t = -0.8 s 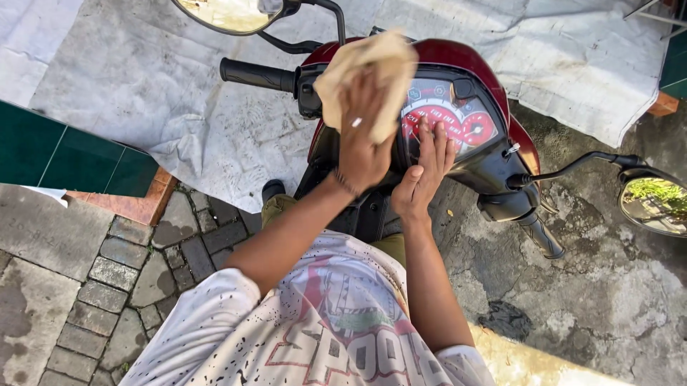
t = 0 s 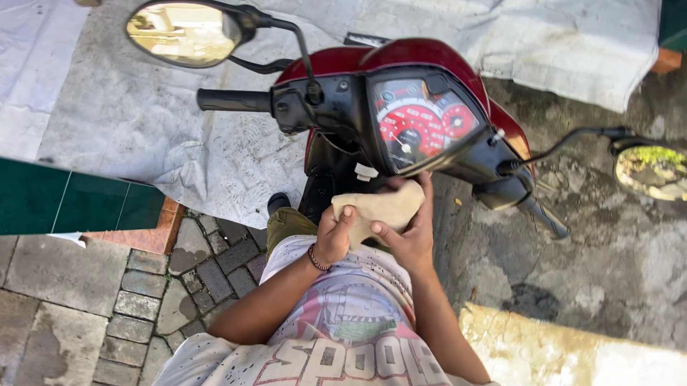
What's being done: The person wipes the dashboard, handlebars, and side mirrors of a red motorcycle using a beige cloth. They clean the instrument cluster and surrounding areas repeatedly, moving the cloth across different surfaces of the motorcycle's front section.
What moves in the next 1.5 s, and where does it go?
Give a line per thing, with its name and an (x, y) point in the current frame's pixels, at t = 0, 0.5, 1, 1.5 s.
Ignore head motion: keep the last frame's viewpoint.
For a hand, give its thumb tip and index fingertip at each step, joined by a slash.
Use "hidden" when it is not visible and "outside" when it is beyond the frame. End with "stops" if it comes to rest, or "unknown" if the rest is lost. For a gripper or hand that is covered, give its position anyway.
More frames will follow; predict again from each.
beige cloth: (378, 210) (510, 181) (383, 205) (447, 140)
left hand: (349, 208)/(365, 206) (393, 145)/(389, 105) (387, 143)/(394, 107) (384, 143)/(391, 108)
right hand: (365, 229)/(410, 183) (476, 166)/(485, 168) (381, 208)/(387, 195) (436, 163)/(451, 135)

